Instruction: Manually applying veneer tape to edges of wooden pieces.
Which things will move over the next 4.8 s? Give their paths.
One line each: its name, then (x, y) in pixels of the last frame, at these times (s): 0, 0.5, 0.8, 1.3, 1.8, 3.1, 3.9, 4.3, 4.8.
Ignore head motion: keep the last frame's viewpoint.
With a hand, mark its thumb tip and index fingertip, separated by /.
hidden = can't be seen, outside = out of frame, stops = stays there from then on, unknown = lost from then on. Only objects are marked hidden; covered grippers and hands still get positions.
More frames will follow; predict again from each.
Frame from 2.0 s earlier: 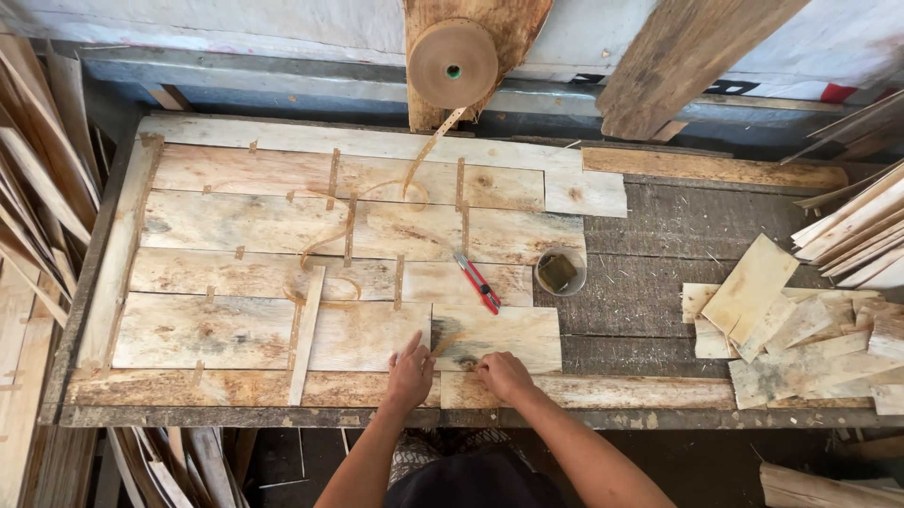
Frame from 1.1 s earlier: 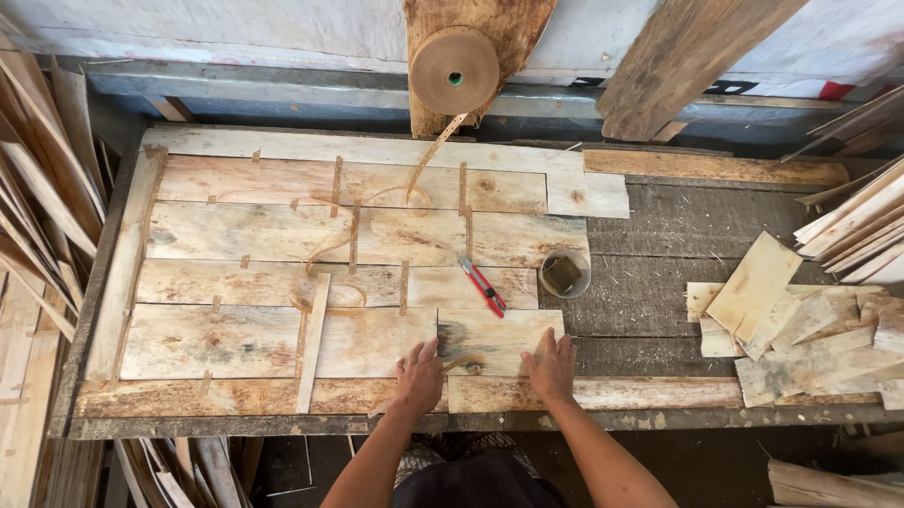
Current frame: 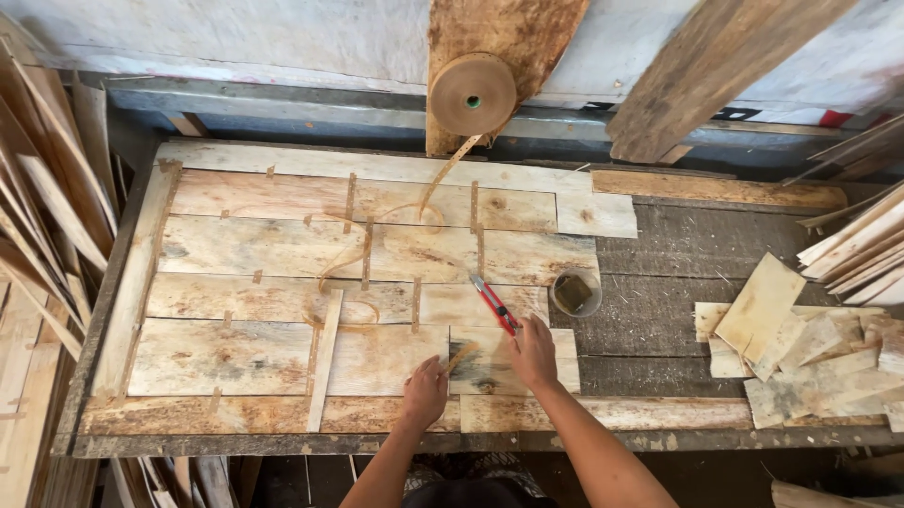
red utility knife: (496, 305) (497, 304) (532, 319) (612, 331) (624, 327) (632, 326) stops
strip of brown veneer tape: (458, 358) (462, 359) (462, 358) (500, 339) (548, 326) (583, 287) (582, 296) (581, 300) (565, 317)
left hand: (445, 375)/(442, 373) (444, 381)/(443, 379) (449, 376)/(446, 374) (490, 349)/(489, 350) (540, 337)/(537, 342) (566, 305)/(556, 319) (572, 306)/(558, 325) (569, 313)/(556, 328) (556, 330)/(541, 349)
right hand: (511, 340)/(521, 316) (499, 324)/(506, 307) (525, 344)/(540, 321) (600, 352)/(623, 342) (618, 337)/(634, 327) (589, 293)/(600, 279) (567, 305)/(596, 287) (570, 304)/(592, 295) (575, 299)/(588, 302)

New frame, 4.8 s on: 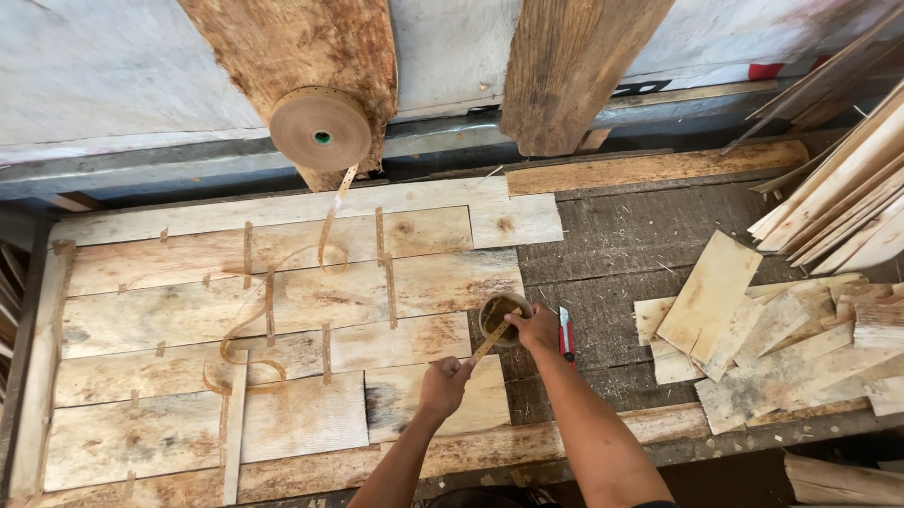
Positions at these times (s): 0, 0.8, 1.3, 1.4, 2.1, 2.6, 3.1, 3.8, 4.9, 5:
strip of brown veneer tape: (490, 340) (479, 349) (479, 349) (478, 350) (478, 352) (435, 392) (378, 427) stops
left hand: (473, 360)/(460, 384) (456, 379)/(450, 402) (450, 383)/(446, 407) (450, 383)/(446, 407) (450, 390)/(448, 409) (426, 429)/(426, 438) (374, 466)/(368, 477) (379, 465)/(371, 475) (377, 458)/(373, 469) (372, 460)/(367, 474)
right hand: (505, 316)/(523, 316) (507, 309)/(516, 316) (519, 298)/(524, 304) (525, 297)/(531, 296) (508, 313)/(511, 313) (444, 325)/(448, 322) (372, 359)/(377, 361) (372, 358)/(376, 359) stops

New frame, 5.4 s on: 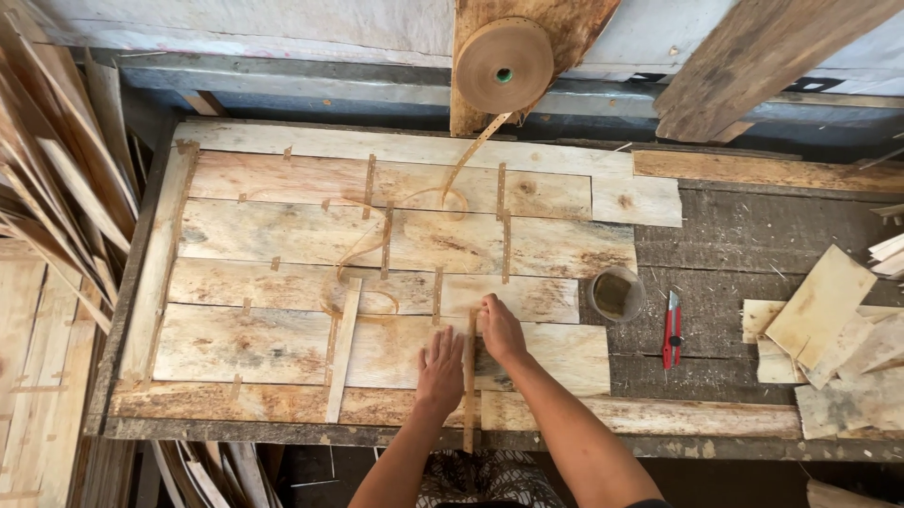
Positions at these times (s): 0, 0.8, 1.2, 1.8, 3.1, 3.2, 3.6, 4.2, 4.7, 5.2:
left hand: (457, 367)/(458, 333) (448, 376)/(467, 334) (466, 371)/(481, 339) (471, 374)/(481, 340) (471, 374)/(482, 337) (471, 373)/(482, 337) (469, 373)/(480, 339) (461, 369)/(457, 331) stops
right hand: (483, 311)/(484, 304) (524, 351)/(559, 327) (525, 350)/(558, 326) (477, 316)/(485, 320) (470, 310)/(486, 324) (470, 310)/(486, 324) (470, 313)/(485, 322) stops

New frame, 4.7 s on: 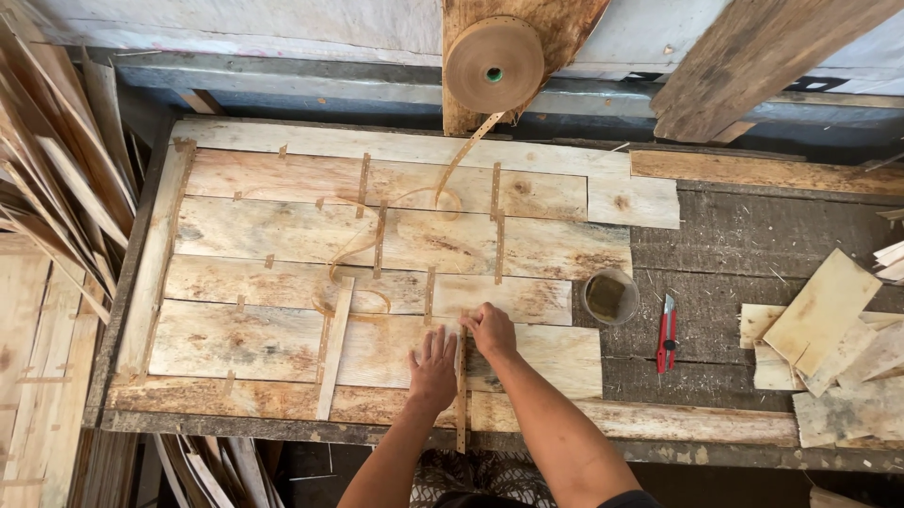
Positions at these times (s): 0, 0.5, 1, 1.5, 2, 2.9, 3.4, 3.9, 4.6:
right hand: (459, 319)/(482, 324) (460, 320)/(482, 324) (460, 331)/(482, 323) (460, 348)/(479, 326) (461, 336)/(480, 326) (461, 334)/(482, 326) (457, 360)/(479, 337) (459, 359)/(479, 343) (457, 395)/(478, 351)

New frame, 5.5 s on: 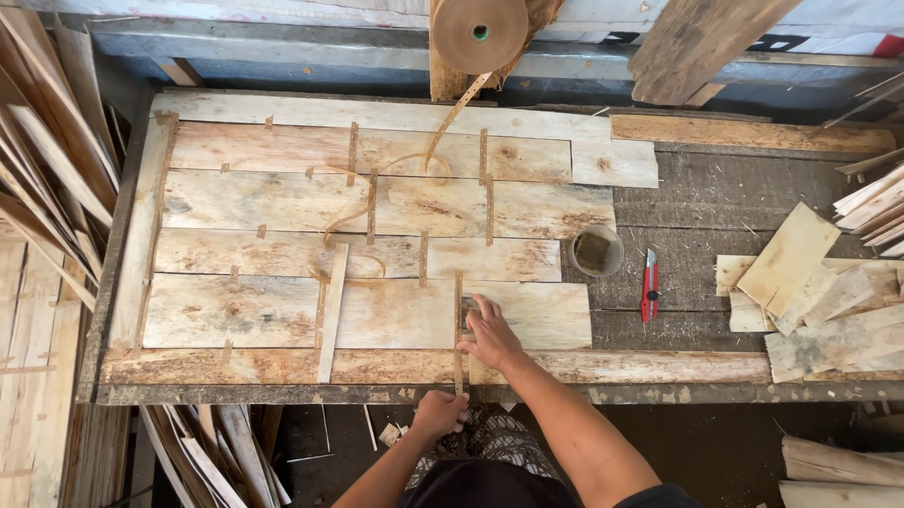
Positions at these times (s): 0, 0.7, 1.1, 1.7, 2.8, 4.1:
strip of brown veneer tape: (458, 346) (463, 350) (461, 317) (443, 322) stops
left hand: (467, 395)/(464, 414) (472, 392)/(473, 411) (508, 416)/(500, 421) (441, 341)/(439, 340) stops
right hand: (457, 349)/(474, 327) (455, 363)/(474, 330) (456, 363)/(470, 319) (458, 348)/(475, 330) (559, 274)/(581, 263) (457, 360)/(460, 334)

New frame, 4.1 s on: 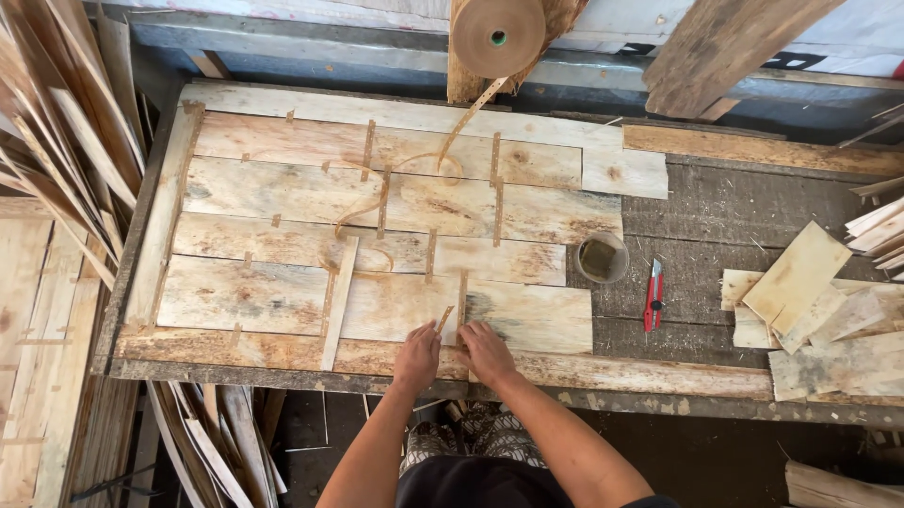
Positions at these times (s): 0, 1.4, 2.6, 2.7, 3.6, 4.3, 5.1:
right hand: (456, 357)/(461, 332) (470, 370)/(455, 348) (473, 367)/(463, 350) (473, 366)/(466, 354) (470, 375)/(452, 350) (452, 353)/(471, 339) (455, 310)/(480, 317)

